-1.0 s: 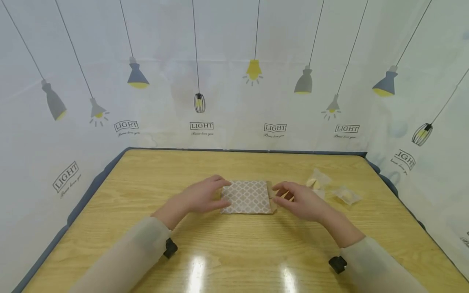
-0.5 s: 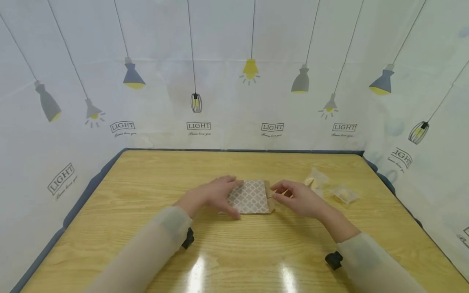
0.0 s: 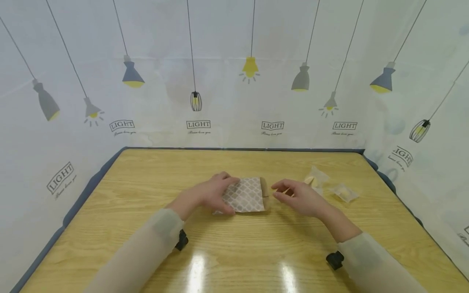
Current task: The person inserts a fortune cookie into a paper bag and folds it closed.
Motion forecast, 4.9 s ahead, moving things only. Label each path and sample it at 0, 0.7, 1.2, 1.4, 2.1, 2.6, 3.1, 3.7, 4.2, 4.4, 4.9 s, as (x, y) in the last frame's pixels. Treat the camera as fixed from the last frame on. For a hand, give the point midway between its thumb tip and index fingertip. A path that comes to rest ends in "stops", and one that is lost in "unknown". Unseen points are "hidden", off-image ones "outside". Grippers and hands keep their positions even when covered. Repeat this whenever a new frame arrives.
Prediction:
wrapped fortune cookie: (317, 194) (317, 194) (317, 194) (317, 194) (317, 194) (317, 194) (317, 194) (317, 194) (317, 194) (317, 194) (315, 203)
left hand: (238, 194) (232, 194) (230, 196) (229, 196) (231, 192) stops
right hand: (272, 190) (261, 187) (261, 184) (260, 183) (256, 185) (257, 184) (260, 185) (263, 186) (290, 184) (306, 184) (312, 196)

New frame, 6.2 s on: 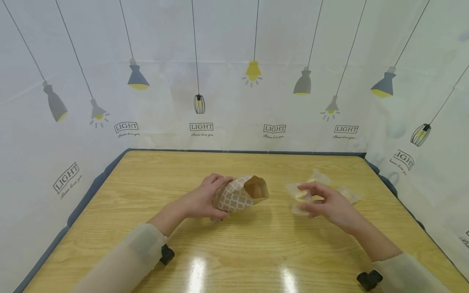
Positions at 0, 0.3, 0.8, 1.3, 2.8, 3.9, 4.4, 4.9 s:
wrapped fortune cookie: (301, 198) (293, 194) (274, 195) (267, 189) (259, 193) (254, 192) hidden hidden
right hand: (297, 193) (289, 191) (273, 189) (268, 184) (267, 185) (259, 191) (261, 189) (298, 183)

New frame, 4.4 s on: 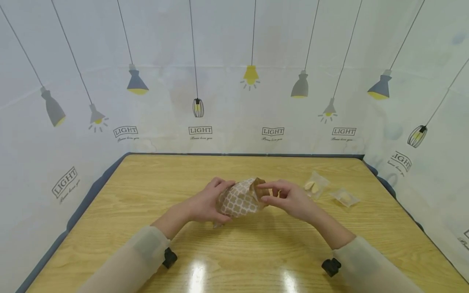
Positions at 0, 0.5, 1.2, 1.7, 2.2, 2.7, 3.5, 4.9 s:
wrapped fortune cookie: (345, 198) (345, 198) (345, 198) (344, 198) (344, 200) (339, 203) (303, 198) (267, 191)
right hand: (260, 192) (297, 185) (339, 188) (337, 192) (339, 198) (333, 200) (302, 193) (271, 185)

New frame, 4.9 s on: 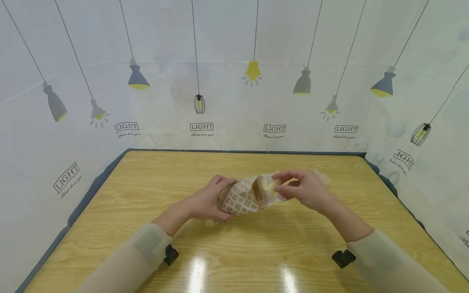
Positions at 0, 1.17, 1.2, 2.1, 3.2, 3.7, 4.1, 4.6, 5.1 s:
wrapped fortune cookie: (321, 178) (321, 178) (321, 178) (321, 178) (321, 178) (321, 178) (316, 184) (314, 185) (309, 192)
right hand: (272, 183) (269, 186) (268, 187) (260, 191) (279, 190) (317, 184) (316, 179) (310, 180) (304, 188)

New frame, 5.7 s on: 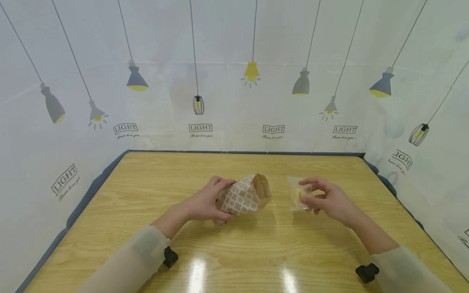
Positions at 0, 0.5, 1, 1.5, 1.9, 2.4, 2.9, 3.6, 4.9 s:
wrapped fortune cookie: (299, 194) (286, 190) (272, 196) (268, 193) (269, 192) (266, 195) (262, 191) (262, 193) (259, 193)
right hand: (297, 188) (289, 183) (275, 186) (271, 184) (273, 183) (266, 186) (272, 180) (267, 184) (262, 188)

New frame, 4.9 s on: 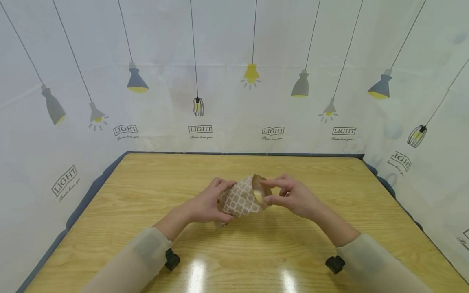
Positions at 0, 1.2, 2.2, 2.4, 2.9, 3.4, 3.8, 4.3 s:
patterned brown paper bag: (241, 198) (243, 196) (248, 186) (252, 186) (252, 191) stops
wrapped fortune cookie: (259, 195) (255, 190) (252, 176) (255, 174) (254, 179) stops
left hand: (236, 198) (236, 195) (243, 191) (242, 188) (243, 178) (243, 180) (245, 181) (246, 185)
right hand: (262, 190) (261, 184) (256, 181) (261, 179) (261, 180) (263, 175) (259, 181) (258, 184)

